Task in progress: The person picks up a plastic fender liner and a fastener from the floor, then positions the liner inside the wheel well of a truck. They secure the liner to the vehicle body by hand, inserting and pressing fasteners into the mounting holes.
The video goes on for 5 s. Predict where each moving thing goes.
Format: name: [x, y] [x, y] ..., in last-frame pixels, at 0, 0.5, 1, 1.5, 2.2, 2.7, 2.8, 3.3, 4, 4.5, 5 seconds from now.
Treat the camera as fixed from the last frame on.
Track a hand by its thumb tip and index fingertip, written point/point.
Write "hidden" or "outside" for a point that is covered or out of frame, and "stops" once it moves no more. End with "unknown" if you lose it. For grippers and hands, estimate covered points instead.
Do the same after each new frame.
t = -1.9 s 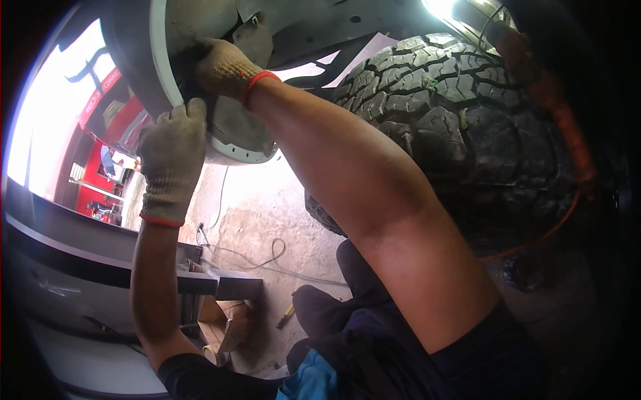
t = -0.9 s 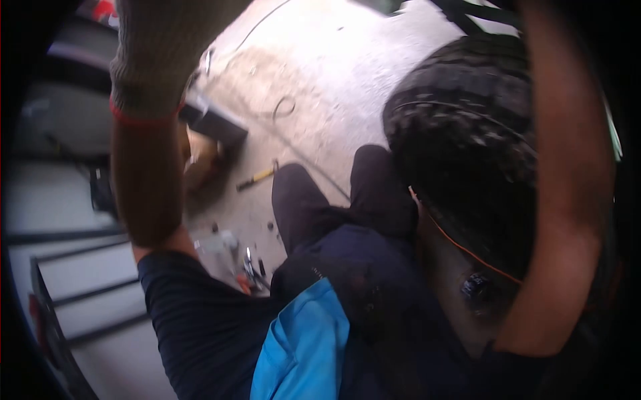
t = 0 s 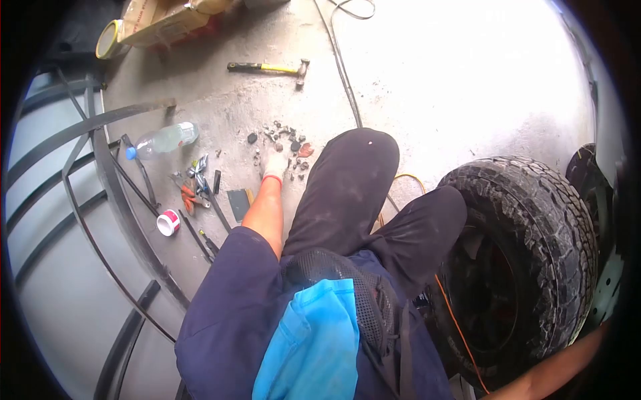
small black fastener: [295, 146] [295, 146] [295, 146] [295, 146] [582, 140] hidden hidden hidden hidden hidden hidden
left hand: [282, 149]/[276, 145] [286, 175]/[281, 171] [310, 179]/[303, 173] [331, 144]/[324, 136] [573, 150]/[578, 125] unknown

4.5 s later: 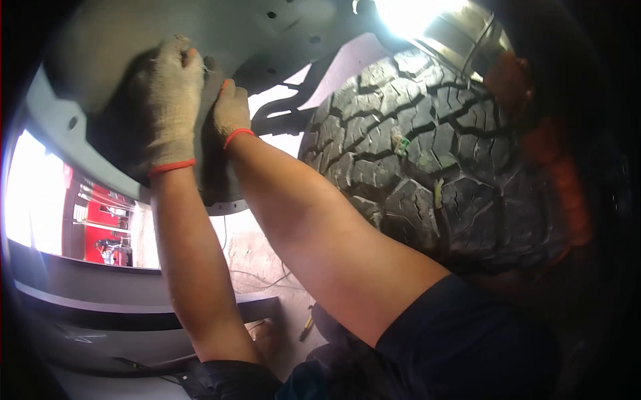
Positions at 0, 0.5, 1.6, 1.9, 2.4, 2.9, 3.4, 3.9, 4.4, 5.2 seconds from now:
dark plastic fender liner: [213, 140] [206, 148] [202, 149] [205, 151] [211, 155] [217, 157] [228, 167] [232, 169] [229, 145] [212, 102]
left hand: [192, 46]/[180, 39] [198, 37]/[198, 28] [205, 56]/[196, 57] [206, 61]/[197, 64] [209, 63]/[203, 65] [206, 64]/[203, 65] [207, 65]/[204, 62] [211, 66]/[206, 60] [195, 93]/[189, 84] [190, 123]/[180, 115]
right hand: [228, 78]/[228, 90] [232, 83]/[232, 90] [230, 82]/[229, 87] [232, 80]/[231, 88] [229, 81]/[232, 85] [225, 81]/[227, 86] [224, 83]/[226, 85] [227, 78]/[233, 78] [207, 66]/[209, 62] [203, 67]/[210, 66]

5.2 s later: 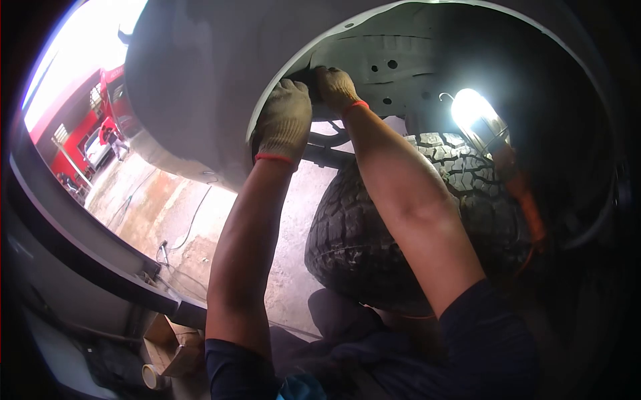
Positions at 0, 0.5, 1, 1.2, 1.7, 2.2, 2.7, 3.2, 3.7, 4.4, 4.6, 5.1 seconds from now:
dark plastic fender liner: [311, 98] [316, 102] [314, 100] [315, 102] [312, 105] [315, 102] [263, 137] hidden hidden hidden hidden hidden
left hand: [297, 98]/[290, 88] [295, 82]/[292, 83] [291, 79]/[288, 80] [294, 82]/[288, 83] [296, 81]/[290, 81] [296, 81]/[292, 83] [315, 102]/[310, 90] [254, 325]/[248, 321] [292, 387]/[295, 388] outside outside outside
right hand: [316, 70]/[315, 73] [313, 69]/[316, 71] [314, 75]/[311, 73] [319, 71]/[313, 71] [313, 70]/[311, 77] [314, 71]/[309, 71] [298, 92]/[298, 79] [321, 80]/[325, 75] [327, 69]/[331, 64] [350, 88]/[345, 99] [334, 156]/[327, 168] [205, 352]/[236, 353]

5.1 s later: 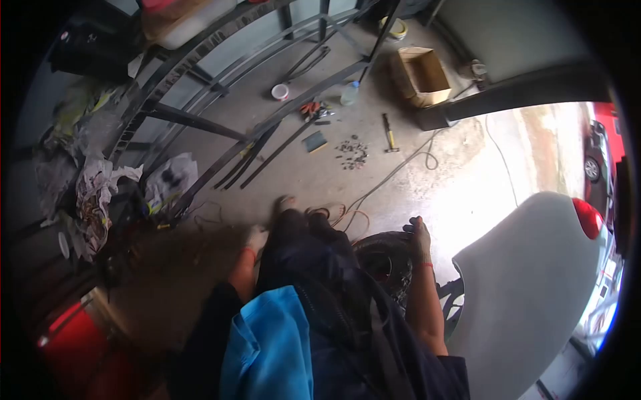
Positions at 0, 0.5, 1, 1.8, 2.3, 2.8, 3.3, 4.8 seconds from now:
left hand: [268, 229]/[265, 227] [211, 235]/[211, 233] [249, 318]/[249, 316] [225, 319]/[229, 319] [241, 312]/[242, 311] [221, 327]/[223, 327] [204, 338]/[207, 338] [143, 338]/[146, 337]
right hand: [421, 217]/[410, 218] [376, 230]/[377, 235] [288, 142]/[296, 147] [183, 224]/[190, 220] [165, 229]/[173, 222] [145, 265]/[152, 256] [136, 283]/[140, 279] [138, 301]/[141, 298]

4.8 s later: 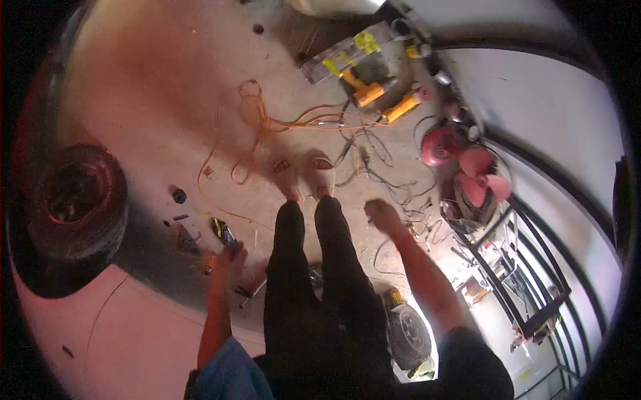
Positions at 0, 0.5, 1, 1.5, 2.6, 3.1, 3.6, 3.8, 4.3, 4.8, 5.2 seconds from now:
small silver metal tool: [329, 123] [317, 119] [323, 123] hidden [345, 391] [429, 386] [450, 355] [455, 341] [471, 337] [481, 335] [460, 334]
left hand: [243, 248]/[238, 242] [270, 269]/[267, 269] [284, 283]/[283, 282] [299, 285]/[297, 282] [355, 383]/[352, 371] [421, 374]/[415, 369] [446, 346]/[443, 341] [454, 334]/[454, 328] [472, 294]/[473, 289] [479, 325]/[478, 322] [458, 328]/[457, 325]
right hand: [366, 204]/[367, 203] [337, 124]/[337, 119] [342, 129]/[343, 125] [356, 151]/[362, 145] [344, 380]/[346, 375] [383, 376]/[381, 369] [382, 353]/[382, 352] [389, 353]/[390, 352] [407, 353]/[408, 352] [419, 344]/[419, 341] [418, 336]/[417, 331]

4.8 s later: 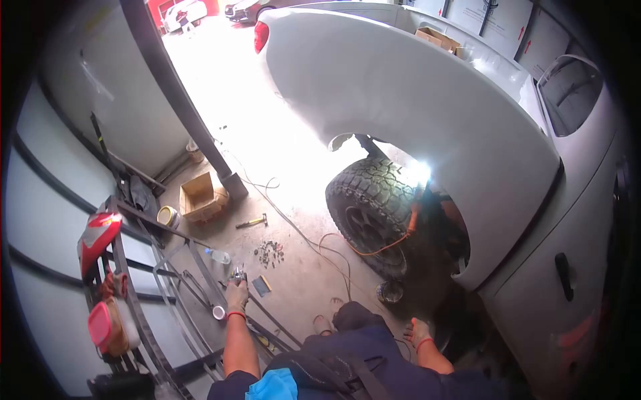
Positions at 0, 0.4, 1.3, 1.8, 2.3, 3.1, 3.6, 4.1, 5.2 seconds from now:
small silver metal tool: [239, 275] [294, 268] hidden hidden hidden [346, 265] [348, 252] [346, 252] hidden
round metal can: [391, 293] [391, 293] [391, 293] [391, 293] [392, 292] [300, 284] hidden hidden hidden
left hand: [245, 280]/[247, 281] [294, 268]/[293, 266] [295, 233]/[294, 236] [310, 291]/[311, 292] [299, 282]/[299, 282] [342, 266]/[344, 266] [345, 250]/[344, 251] [341, 252]/[343, 252] [316, 199]/[318, 194]
right hand: [413, 315]/[410, 318] [400, 307]/[396, 310] [366, 338]/[360, 334] [384, 310]/[379, 310] [391, 298]/[387, 299] [306, 283]/[307, 281] [326, 282]/[327, 281] [336, 267]/[339, 264] [341, 185]/[343, 178]

